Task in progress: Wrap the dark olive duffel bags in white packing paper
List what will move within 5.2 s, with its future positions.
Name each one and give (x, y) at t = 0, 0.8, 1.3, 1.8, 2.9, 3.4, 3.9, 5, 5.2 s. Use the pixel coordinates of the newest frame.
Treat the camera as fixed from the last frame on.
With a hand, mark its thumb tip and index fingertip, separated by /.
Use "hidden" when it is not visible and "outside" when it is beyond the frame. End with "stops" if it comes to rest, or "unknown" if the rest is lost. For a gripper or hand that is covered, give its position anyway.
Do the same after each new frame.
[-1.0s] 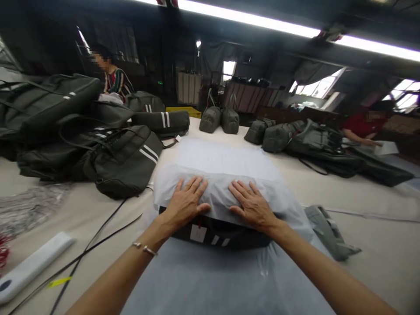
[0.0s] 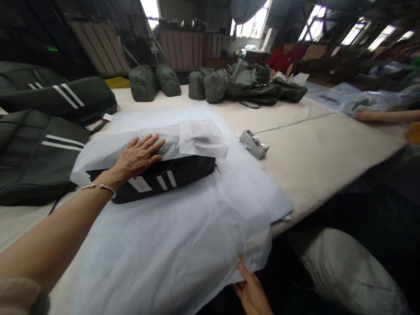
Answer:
white packing paper sheet: (167, 219) (167, 224) (167, 198) (146, 168) (172, 165) (171, 167) (155, 169) (143, 154) (147, 151)
right hand: (241, 263)/(239, 260) (252, 283)/(248, 281) unknown

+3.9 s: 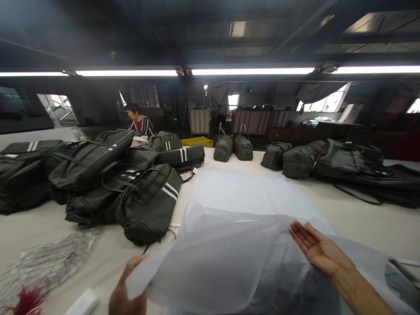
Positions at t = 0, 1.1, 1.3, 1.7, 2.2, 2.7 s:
white packing paper sheet: (243, 262) (246, 247) (250, 245) (255, 243) (252, 237) (266, 236)
right hand: (303, 228)/(305, 225) (302, 229)/(300, 223) (302, 226)/(301, 223) (294, 220)/(294, 211) (289, 219)/(299, 221) (318, 210)/(313, 207)

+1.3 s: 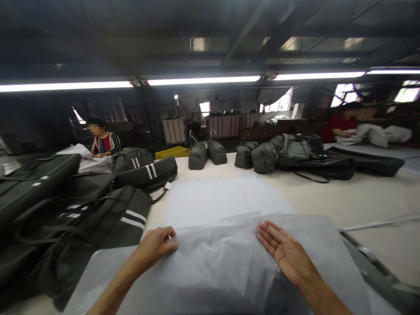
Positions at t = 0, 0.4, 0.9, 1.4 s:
white packing paper sheet: (220, 267) (224, 263) (223, 255) (236, 250)
left hand: (174, 242)/(175, 239) (180, 224)/(177, 229) (187, 223)/(188, 220) (282, 268)/(273, 238)
right hand: (268, 228)/(267, 223) (260, 222)/(261, 212) (258, 222)/(267, 221) (279, 206)/(277, 202)

